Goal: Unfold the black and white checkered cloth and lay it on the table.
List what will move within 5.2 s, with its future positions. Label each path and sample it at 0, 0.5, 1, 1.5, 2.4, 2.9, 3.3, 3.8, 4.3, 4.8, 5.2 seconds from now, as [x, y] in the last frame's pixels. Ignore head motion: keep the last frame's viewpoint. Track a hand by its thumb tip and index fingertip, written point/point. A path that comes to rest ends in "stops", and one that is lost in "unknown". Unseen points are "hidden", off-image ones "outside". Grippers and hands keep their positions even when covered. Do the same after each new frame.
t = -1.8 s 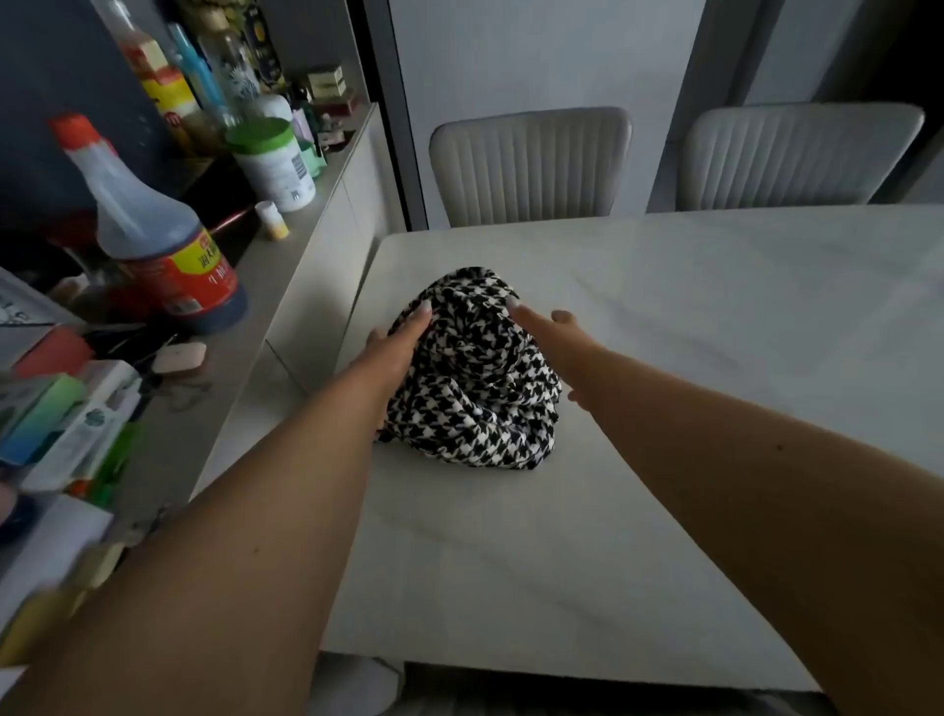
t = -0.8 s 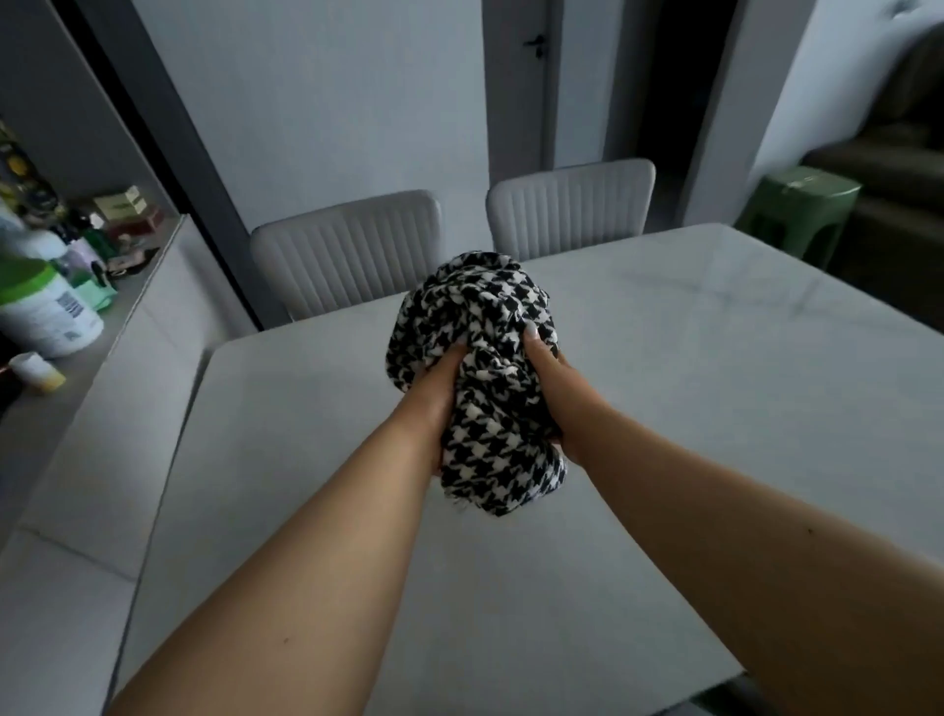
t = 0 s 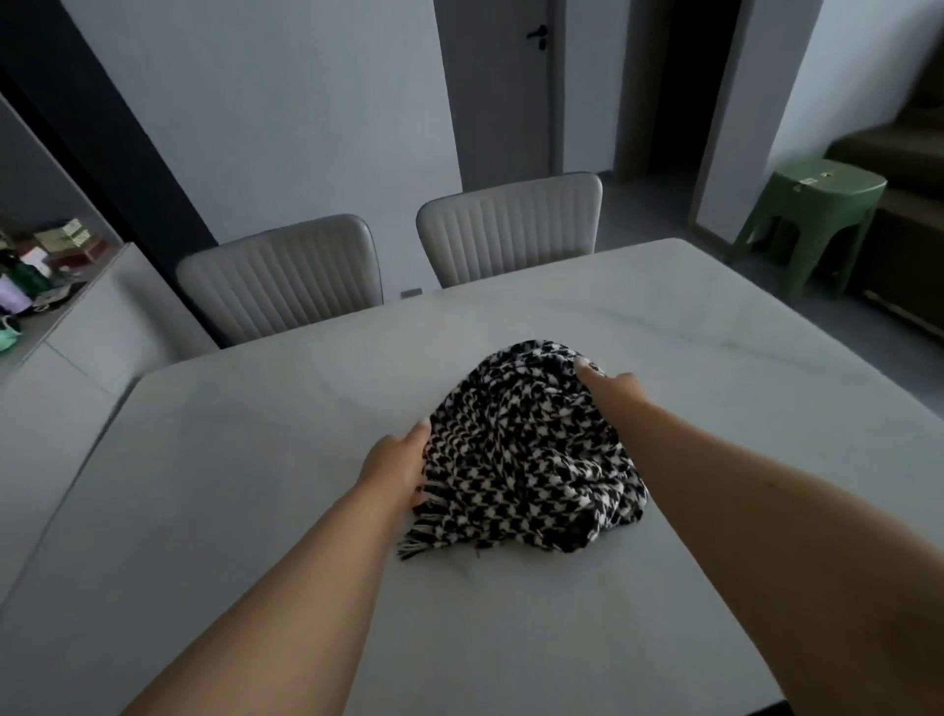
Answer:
black and white houndstooth cloth: [524, 455] [505, 431] [424, 463] [378, 372] [435, 475] [428, 458] [419, 445] [431, 457] [419, 498] [444, 498] [459, 502]
left hand: [425, 416]/[418, 447] [388, 392]/[431, 418] [223, 417]/[253, 412] [123, 385]/[164, 371] [328, 447]/[316, 458] [229, 432]/[241, 464] [251, 448]/[250, 473] [265, 509]/[262, 522] [227, 532]/[175, 567] [384, 410]/[364, 402] [418, 418]/[415, 430]
right hand: [571, 360]/[600, 392] [380, 465]/[389, 468] [545, 427]/[552, 452] [535, 298]/[557, 301] [403, 451]/[417, 432] [471, 383]/[516, 414] [470, 472]/[486, 465] [396, 528]/[412, 535] [443, 444]/[491, 441] [423, 404]/[432, 383] [460, 426]/[472, 428]

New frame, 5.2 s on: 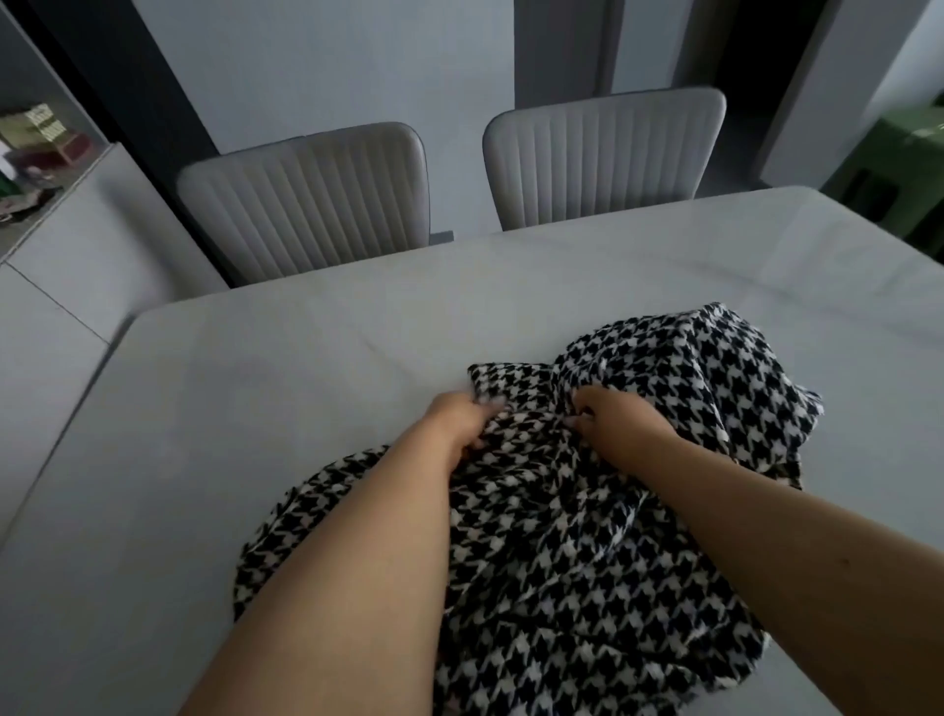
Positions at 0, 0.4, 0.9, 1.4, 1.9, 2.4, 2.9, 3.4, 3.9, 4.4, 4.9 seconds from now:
black and white houndstooth cloth: [553, 509] [497, 490] [489, 518] [509, 538] [547, 519] [551, 525] [524, 519] [525, 495] [536, 519] [582, 578] [638, 513]
left hand: [503, 398]/[495, 412] [259, 313]/[263, 306] [290, 483]/[280, 506] [364, 446]/[327, 443] [594, 347]/[513, 342] [564, 363]/[550, 353] [508, 360]/[498, 374] [393, 329]/[381, 319] [380, 598]/[363, 576] [421, 457]/[450, 460] [419, 484]/[437, 491]
right hand: [565, 416]/[578, 418] [634, 365]/[645, 375] [644, 436]/[658, 441] [695, 394]/[733, 394] [707, 330]/[717, 379] [683, 378]/[708, 370] [655, 409]/[674, 397] [710, 326]/[756, 309] [668, 511]/[698, 522] [441, 420]/[439, 436] [797, 376]/[771, 412]

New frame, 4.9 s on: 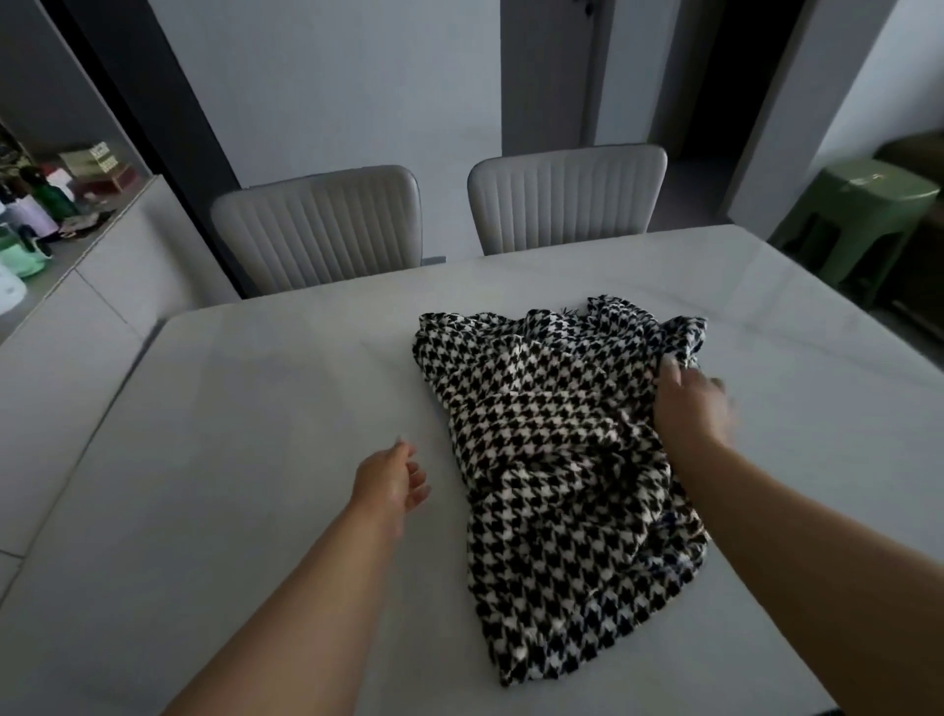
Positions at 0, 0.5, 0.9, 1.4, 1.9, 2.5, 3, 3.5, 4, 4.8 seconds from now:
black and white houndstooth cloth: [568, 465] [562, 459] [494, 428] [506, 470] [507, 472] [461, 476] [440, 504] [406, 499] [416, 505] [559, 496]
left hand: [403, 441]/[417, 448] [447, 345]/[443, 377] [328, 204]/[363, 268] [332, 430]/[361, 452] [316, 448]/[324, 470] [158, 440]/[185, 456] [262, 498]/[263, 517] [132, 462]/[163, 464] [171, 525]/[178, 549] [366, 439]/[377, 454]
right hand: [674, 359]/[664, 389] [532, 398]/[545, 410] [490, 274]/[501, 298] [506, 405]/[519, 387] [458, 363]/[471, 365] [465, 372]/[478, 381] [356, 439]/[381, 418] [313, 397]/[331, 388] [416, 369]/[457, 363] [591, 395]/[601, 398]

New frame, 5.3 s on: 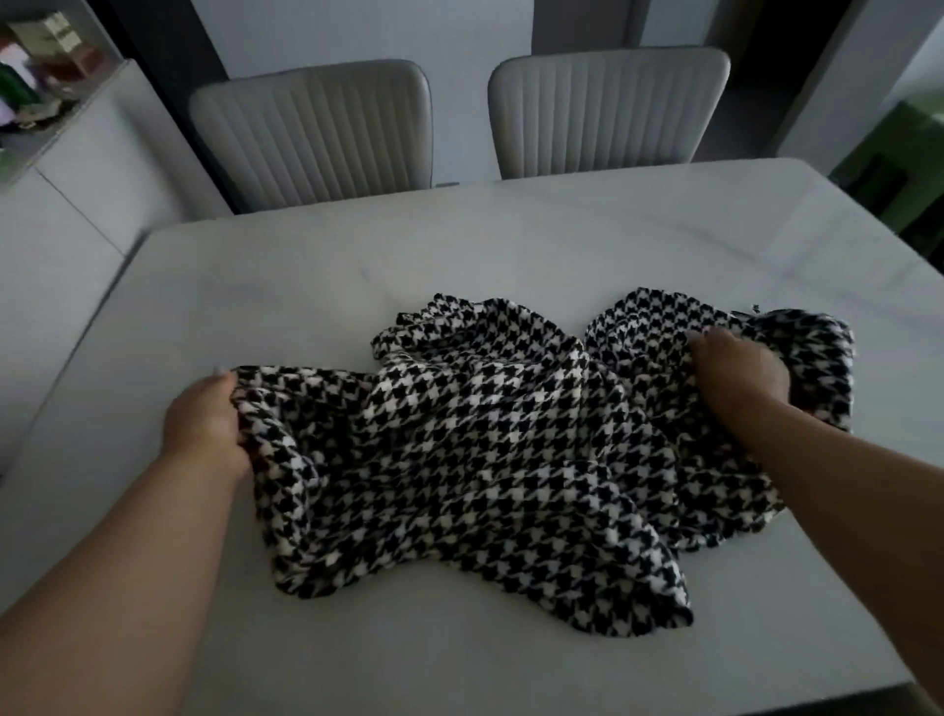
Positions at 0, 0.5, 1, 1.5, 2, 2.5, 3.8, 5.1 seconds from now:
black and white houndstooth cloth: [546, 450] [485, 457] [463, 479] [405, 450] [348, 467] [353, 473] [412, 480] [460, 454]
left hand: [232, 363]/[255, 372] [51, 405]/[86, 404] [229, 419]/[201, 449] [39, 399]/[65, 424] outside/[28, 456] outside/[20, 495] outside/[61, 503] [50, 456]/[120, 466]
right hand: [702, 334]/[712, 351] [511, 334]/[542, 346] [367, 343]/[390, 338] [420, 209]/[425, 223] [268, 364]/[264, 329] [295, 358]/[290, 338] [418, 306]/[433, 308] [491, 275]/[540, 328]

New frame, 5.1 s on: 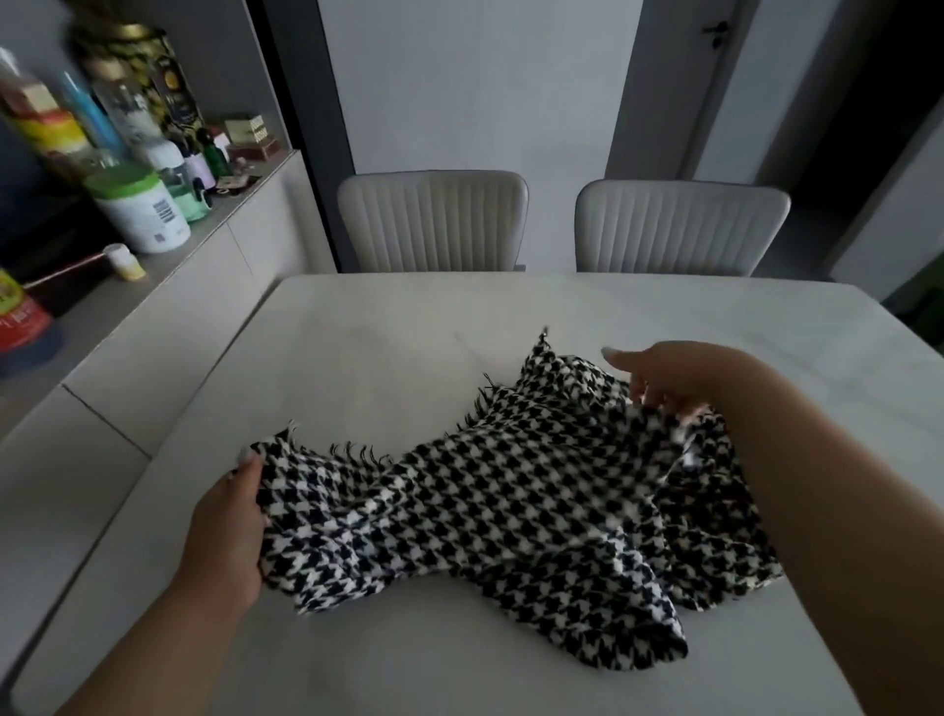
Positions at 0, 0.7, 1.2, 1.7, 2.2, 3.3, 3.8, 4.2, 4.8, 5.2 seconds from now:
black and white houndstooth cloth: [561, 495] [444, 457] [431, 476] [428, 448] [389, 471] [425, 487] [429, 460] [465, 471] [520, 469] [532, 480]
left hand: [258, 441]/[290, 459] [115, 483]/[159, 490] [138, 513]/[130, 533] [180, 518]/[198, 513] [103, 580]/[79, 545] [86, 588]/[67, 575] [452, 495]/[463, 489] [552, 518]/[539, 484] [476, 481]/[466, 456] [393, 460]/[363, 430]
right hand: [599, 353]/[631, 401] [354, 242]/[365, 215] [366, 414]/[373, 398] [380, 516]/[390, 520] [373, 521]/[391, 527] [350, 584]/[364, 611] [554, 470]/[559, 506] [696, 549]/[699, 547] [692, 427]/[726, 471] [512, 334]/[519, 345]

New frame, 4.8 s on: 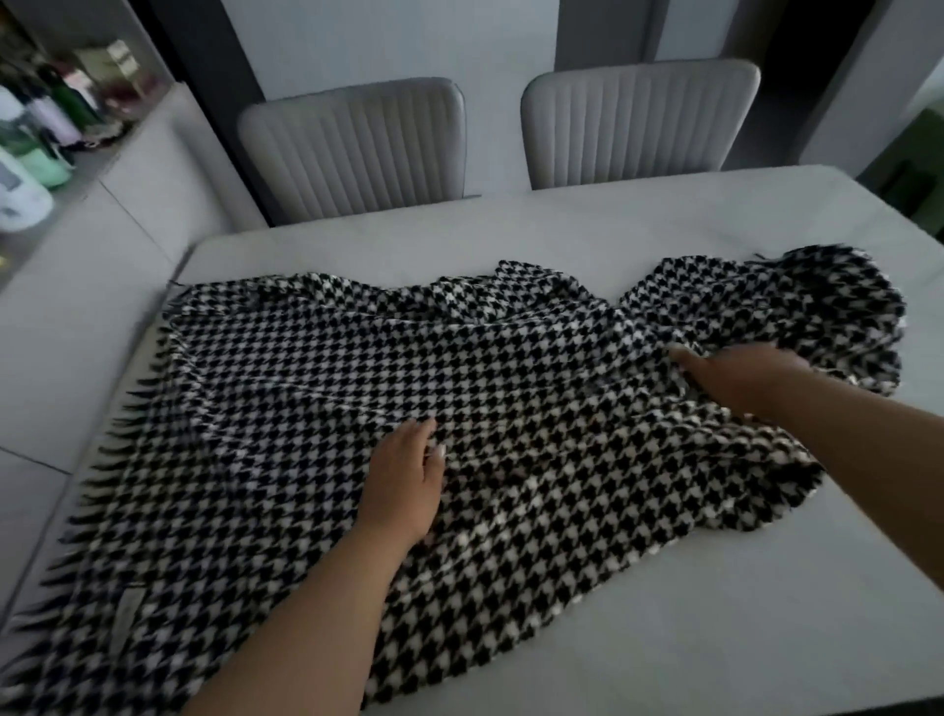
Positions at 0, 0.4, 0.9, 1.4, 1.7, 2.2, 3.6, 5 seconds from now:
black and white houndstooth cloth: [487, 421] [502, 428] [471, 401] [460, 389] [432, 401] [387, 450] [587, 443] outside
left hand: [439, 441]/[427, 414] [346, 431]/[307, 403] [328, 416]/[292, 389] [326, 413]/[293, 388] [333, 414]/[293, 386] [175, 465]/[141, 445] [876, 509]/[813, 483] outside
right hand: [668, 346]/[708, 387] [460, 270]/[471, 282] [426, 260]/[456, 290] [396, 237]/[411, 211] [378, 322]/[400, 305] [309, 420]/[315, 369] outside outside

